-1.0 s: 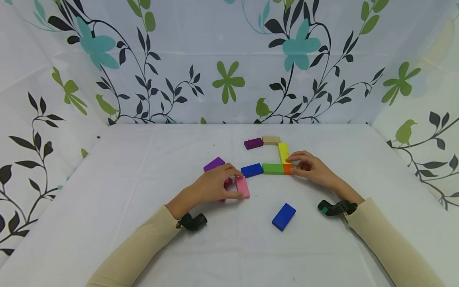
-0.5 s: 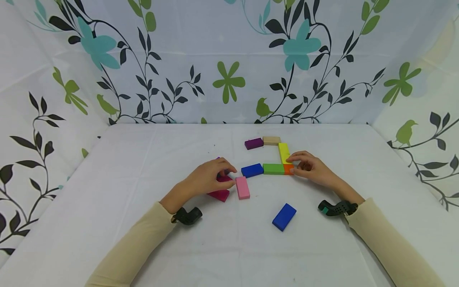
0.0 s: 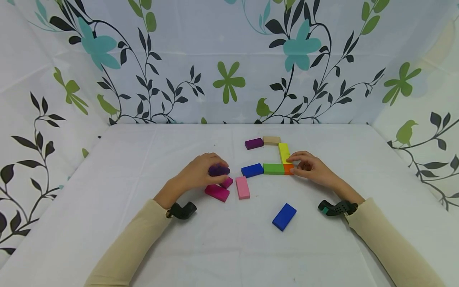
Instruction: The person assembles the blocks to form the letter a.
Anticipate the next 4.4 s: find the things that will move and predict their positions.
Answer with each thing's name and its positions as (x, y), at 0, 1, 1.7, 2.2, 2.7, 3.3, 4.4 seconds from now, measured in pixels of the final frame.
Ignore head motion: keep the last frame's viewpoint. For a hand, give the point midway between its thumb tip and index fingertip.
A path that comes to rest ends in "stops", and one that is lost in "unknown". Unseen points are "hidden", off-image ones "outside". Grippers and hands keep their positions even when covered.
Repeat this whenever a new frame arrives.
left hand: (223, 173) (212, 167) (211, 167) (210, 168) (209, 169) (206, 168) (210, 163)

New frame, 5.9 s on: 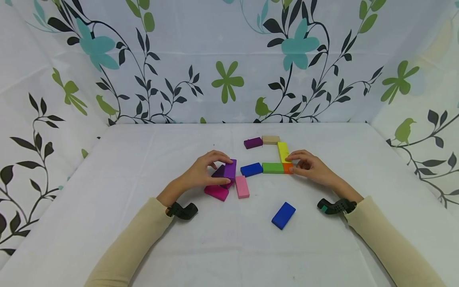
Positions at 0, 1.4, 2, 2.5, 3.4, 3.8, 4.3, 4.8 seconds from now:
bright purple block: (230, 170) (247, 187) (252, 193) (255, 198) (255, 207) (255, 208) (256, 210) (260, 211)
left hand: (227, 172) (243, 190) (249, 196) (252, 201) (254, 207) (250, 200) (252, 205) (253, 207)

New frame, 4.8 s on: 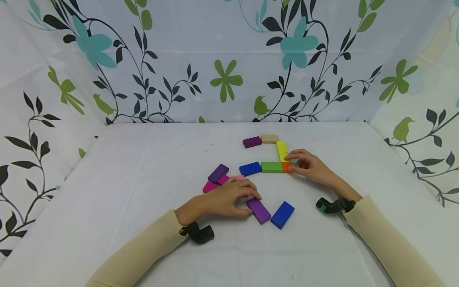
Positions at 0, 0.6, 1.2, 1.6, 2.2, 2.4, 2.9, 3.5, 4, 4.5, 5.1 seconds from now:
left hand: (252, 206) (252, 204) (251, 201) (252, 201) (243, 190) stops
right hand: (284, 164) (284, 164) (284, 164) (283, 164) (284, 164) (283, 165) (284, 163) (282, 170) (281, 182) (278, 201) (281, 211)

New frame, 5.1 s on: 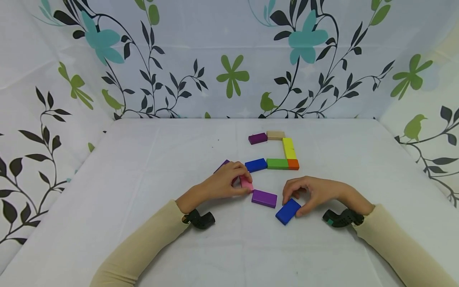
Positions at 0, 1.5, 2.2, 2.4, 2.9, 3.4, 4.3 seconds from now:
blue block: (288, 211) (290, 198) stops
left hand: (247, 187) (247, 187) (247, 188) (247, 187) (246, 185) (237, 175) (223, 168)
right hand: (287, 208) (290, 197) (290, 198) (289, 196) (288, 186) (290, 172) (295, 167)

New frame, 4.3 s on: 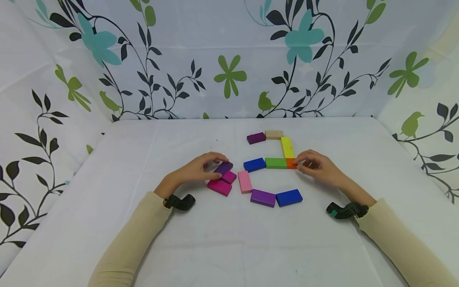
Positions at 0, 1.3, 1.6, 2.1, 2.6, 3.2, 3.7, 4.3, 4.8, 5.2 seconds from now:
dark purple block: (223, 169) (222, 170) (222, 168) (220, 167) (221, 163) (230, 161) (240, 162) (253, 167) (264, 169) (271, 170)
left hand: (221, 168) (219, 168) (219, 166) (218, 166) (219, 163) (227, 161) (237, 162) (251, 167) (261, 170) (269, 171)

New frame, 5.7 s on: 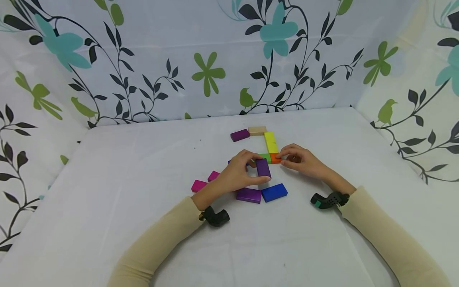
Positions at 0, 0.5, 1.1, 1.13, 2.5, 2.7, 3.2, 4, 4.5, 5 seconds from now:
dark purple block: (263, 169) (272, 171) (275, 171) (275, 171) (275, 175) (275, 175) (275, 174) (273, 176) (276, 176) (282, 173)
left hand: (262, 169) (271, 171) (275, 171) (275, 171) (261, 163) (260, 164) (255, 165) stops
right hand: (276, 160) (277, 160) (277, 160) (277, 160) (274, 168) (274, 171) (275, 175) (271, 173) (271, 177) (275, 178)

